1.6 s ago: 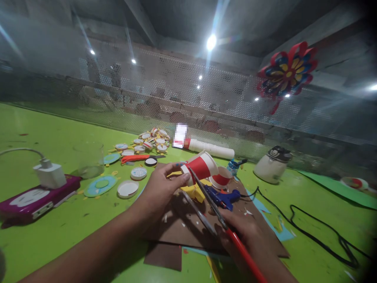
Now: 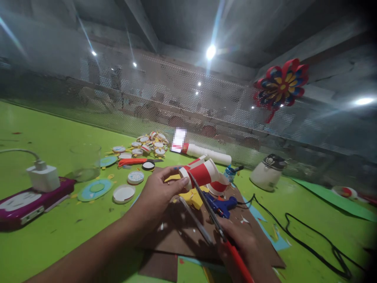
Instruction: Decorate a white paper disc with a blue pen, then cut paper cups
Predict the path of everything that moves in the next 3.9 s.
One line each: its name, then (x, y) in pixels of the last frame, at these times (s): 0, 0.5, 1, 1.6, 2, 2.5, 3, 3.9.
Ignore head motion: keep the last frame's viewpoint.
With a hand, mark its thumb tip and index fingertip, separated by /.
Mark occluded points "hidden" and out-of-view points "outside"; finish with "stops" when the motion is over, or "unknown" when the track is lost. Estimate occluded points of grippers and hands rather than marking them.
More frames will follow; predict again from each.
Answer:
left hand: (192, 179)/(189, 172) (193, 178)/(187, 170) (191, 177)/(187, 171) (192, 178)/(187, 173) (192, 178)/(186, 174) (186, 178)/(181, 172) (189, 179)/(189, 173) (191, 178)/(187, 173)
right hand: (217, 237)/(204, 223) (217, 235)/(205, 228) (219, 241)/(210, 224) (214, 237)/(204, 231) (215, 235)/(203, 233) (215, 234)/(201, 217) (215, 233)/(203, 218) (213, 236)/(202, 223)

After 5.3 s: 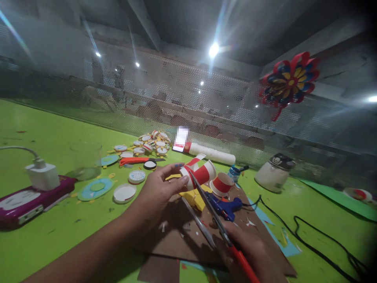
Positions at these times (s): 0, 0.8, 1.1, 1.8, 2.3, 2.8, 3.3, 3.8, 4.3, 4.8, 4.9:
right hand: (218, 242)/(207, 234) (219, 238)/(210, 239) (218, 238)/(205, 221) (221, 240)/(208, 226) (219, 242)/(206, 229) (222, 244)/(206, 228) (219, 242)/(205, 229) (222, 242)/(209, 237) (219, 241)/(207, 235) (222, 245)/(208, 237) (223, 245)/(209, 239)

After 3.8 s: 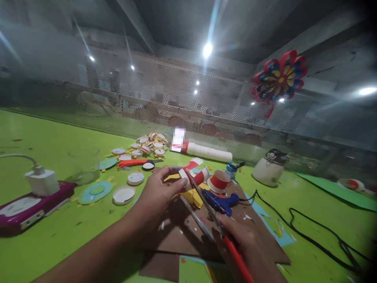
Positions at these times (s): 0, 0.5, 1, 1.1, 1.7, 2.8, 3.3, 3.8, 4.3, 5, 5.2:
left hand: (192, 179)/(184, 171) (188, 173)/(183, 172) (190, 175)/(186, 174) (190, 175)/(186, 174) (191, 177)/(185, 175) (191, 177)/(183, 171) (185, 175)/(184, 172) (188, 176)/(184, 173) (188, 174)/(185, 173) (190, 176)/(184, 171) (190, 177)/(183, 172)
right hand: (218, 235)/(206, 232) (215, 235)/(204, 230) (219, 238)/(206, 231) (219, 238)/(206, 234) (217, 236)/(208, 235) (216, 236)/(205, 229) (218, 235)/(204, 220) (219, 235)/(206, 224) (219, 236)/(207, 211) (218, 235)/(205, 213) (217, 236)/(206, 220)

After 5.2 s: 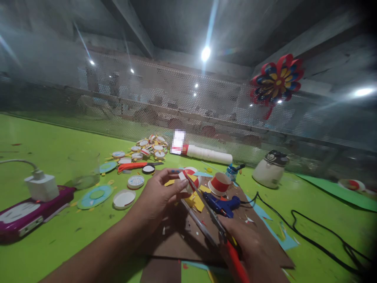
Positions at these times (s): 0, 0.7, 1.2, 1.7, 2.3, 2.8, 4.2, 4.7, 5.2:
red and white paper cup: (189, 181) (188, 186) (188, 187) (187, 187) (187, 185) (187, 186) (190, 192) stops
left hand: (191, 181)/(184, 175) (187, 177)/(183, 174) (189, 179)/(184, 174) (190, 180)/(185, 175) (189, 180)/(183, 173) (190, 182)/(183, 173) (189, 178)/(191, 176) stops
right hand: (219, 240)/(207, 224) (223, 239)/(208, 219) (222, 241)/(208, 218) (225, 240)/(208, 215) (224, 239)/(209, 214) (225, 239)/(210, 219) (226, 242)/(211, 214) (226, 243)/(211, 218) (225, 242)/(211, 214)

